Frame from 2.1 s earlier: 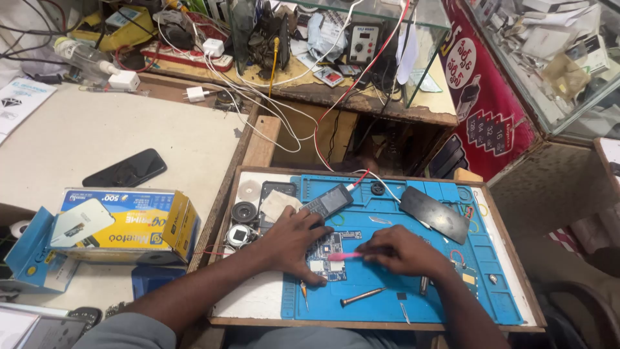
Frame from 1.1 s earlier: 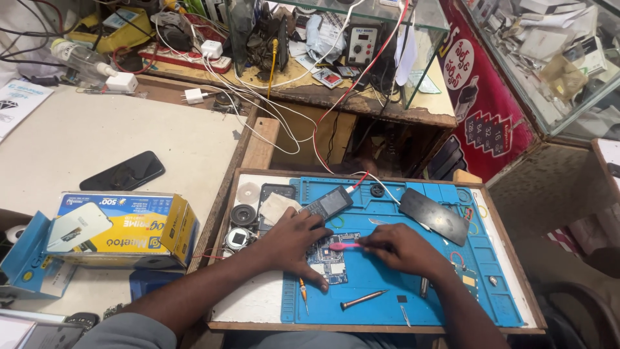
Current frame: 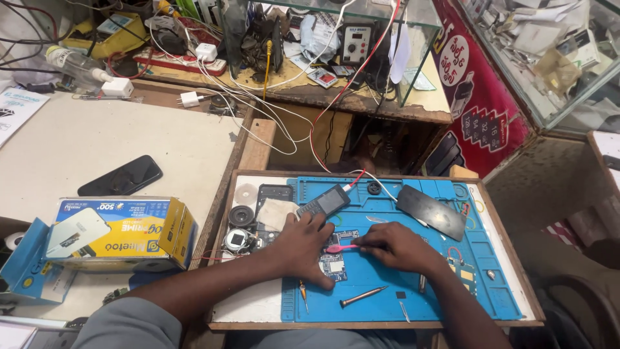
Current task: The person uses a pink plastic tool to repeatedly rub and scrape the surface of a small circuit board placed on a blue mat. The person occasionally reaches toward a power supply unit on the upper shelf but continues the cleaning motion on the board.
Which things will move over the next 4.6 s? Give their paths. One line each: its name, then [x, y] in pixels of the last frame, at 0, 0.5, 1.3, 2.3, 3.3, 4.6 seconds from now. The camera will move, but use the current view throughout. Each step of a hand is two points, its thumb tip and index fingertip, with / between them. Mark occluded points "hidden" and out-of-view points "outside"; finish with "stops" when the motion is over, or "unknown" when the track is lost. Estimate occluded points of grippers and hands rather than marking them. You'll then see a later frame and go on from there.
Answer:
pink plastic brush: [343, 248] [346, 244] [353, 243] [355, 242] [334, 257] [329, 248]
small blue circuit board: [330, 258] [328, 259] [322, 267] stops
left hand: [326, 289]/[324, 232] [331, 289]/[323, 230] [316, 298]/[320, 240] [296, 292]/[318, 241] stops
right hand: [364, 252]/[353, 243] [368, 251]/[357, 242] [374, 247]/[364, 242] [373, 246]/[363, 239] [361, 261]/[344, 252] [358, 259]/[340, 246]

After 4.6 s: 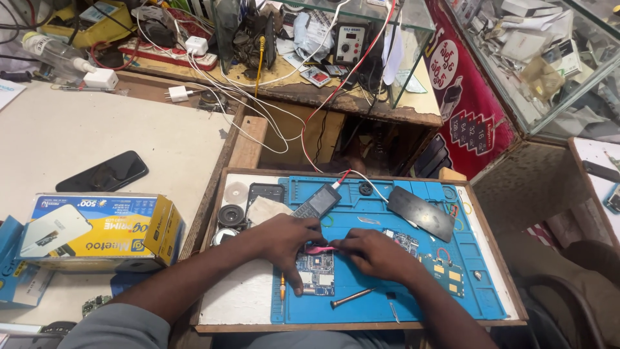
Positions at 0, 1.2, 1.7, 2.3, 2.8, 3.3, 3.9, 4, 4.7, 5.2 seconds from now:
pink plastic brush: [322, 249] [321, 274] [335, 280] [337, 275] [328, 257] [319, 261] [319, 260] [328, 248] stops
left hand: [292, 295]/[321, 243] [295, 296]/[318, 244] [297, 295]/[321, 241] [310, 303]/[320, 245] [308, 301]/[316, 246] [307, 302]/[313, 247] stops
right hand: [351, 260]/[333, 247] [342, 278]/[333, 273] [355, 281]/[346, 276] [357, 277]/[346, 273] [345, 264]/[337, 260] [343, 266]/[330, 258] [343, 267]/[331, 260] [345, 259]/[333, 251] stops

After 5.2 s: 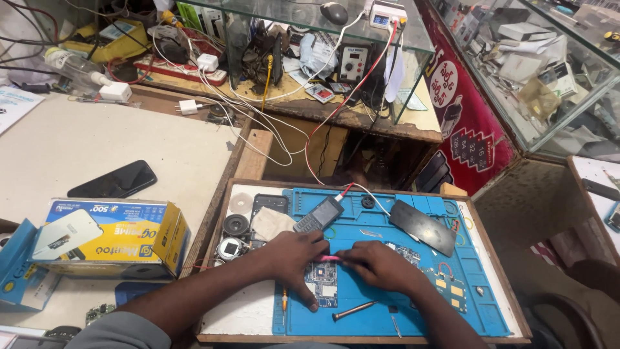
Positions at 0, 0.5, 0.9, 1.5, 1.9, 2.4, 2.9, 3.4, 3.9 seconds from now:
pink plastic brush: [329, 258] [324, 267] [330, 258] [324, 268] [330, 256] [339, 252] [347, 255] [345, 252] [323, 272]
left hand: [310, 310]/[315, 259] [309, 311]/[316, 256] [310, 310]/[316, 257] [310, 311]/[317, 256] [310, 311]/[318, 254] [308, 310]/[335, 234] [307, 312]/[334, 238] [306, 311]/[331, 238] [309, 310]/[318, 252]
right hand: [346, 267]/[336, 258] [344, 275]/[332, 265] [348, 268]/[336, 259] [347, 274]/[335, 266] [350, 267]/[339, 257] [360, 258]/[352, 250] [366, 261]/[359, 254] [363, 259]/[356, 253] [347, 279]/[337, 269]

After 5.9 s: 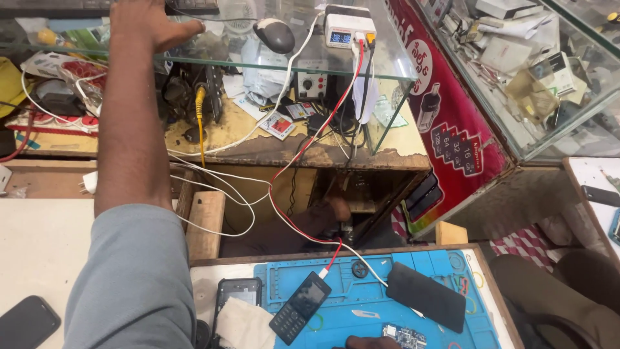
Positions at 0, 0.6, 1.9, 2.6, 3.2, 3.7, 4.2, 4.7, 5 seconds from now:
left hand: [198, 29]/outside [196, 28]/outside outside outside [197, 63]/[174, 42] [190, 70]/[169, 17] [190, 68]/outside [190, 71]/outside [190, 70]/outside
right hand: [347, 348]/[345, 341] [348, 339]/[346, 334] outside outside outside stops

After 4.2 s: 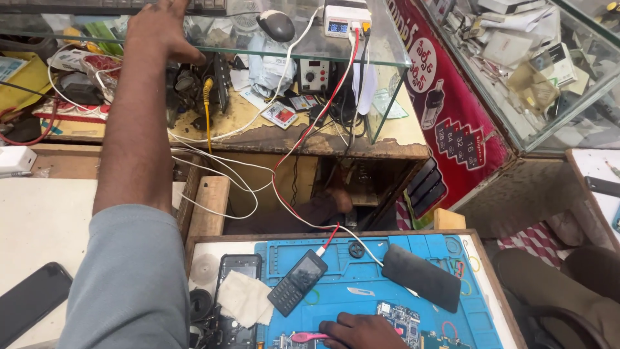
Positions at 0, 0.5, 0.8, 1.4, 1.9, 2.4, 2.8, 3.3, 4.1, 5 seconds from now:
pink plastic brush: [308, 336] [310, 336] [310, 337] [308, 338] [307, 337] [313, 336] [317, 343] outside outside outside
small blue circuit board: [293, 344] [293, 344] [293, 344] [293, 344] [293, 344] [293, 344] [306, 337] [304, 341] [309, 346] outside
left hand: [199, 62]/outside [199, 64]/outside [199, 64]/outside [200, 66]/outside [198, 67]/outside [251, 206]/[276, 163] outside outside/[302, 338] outside/[298, 344] outside
right hand: [327, 344]/[324, 328] [327, 343]/[325, 329] [326, 344]/[324, 330] [330, 346]/[323, 331] [327, 347]/[323, 329] outside/[328, 332] outside/[330, 336] outside outside outside

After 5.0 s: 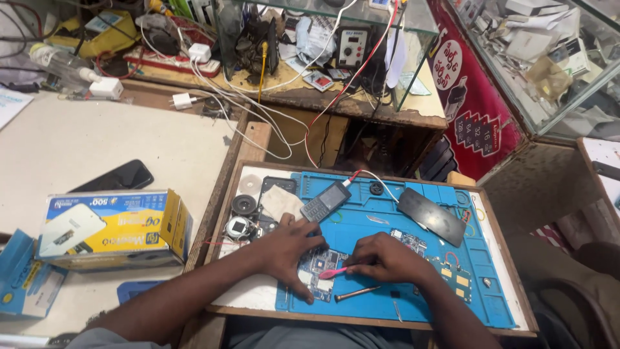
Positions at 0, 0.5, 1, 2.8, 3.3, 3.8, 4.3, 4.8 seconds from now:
pink plastic brush: [335, 272] [322, 286] [326, 283] [321, 256] hidden hidden hidden [327, 261]
small blue circuit board: [321, 273] [318, 278] [318, 281] [309, 286] stops
right hand: [350, 276]/[345, 270] [339, 288]/[334, 282] [346, 285]/[343, 280] [337, 257]/[334, 255] [343, 262]/[334, 258] [344, 267]/[338, 263] [345, 273]/[338, 269] [346, 265]/[334, 256]

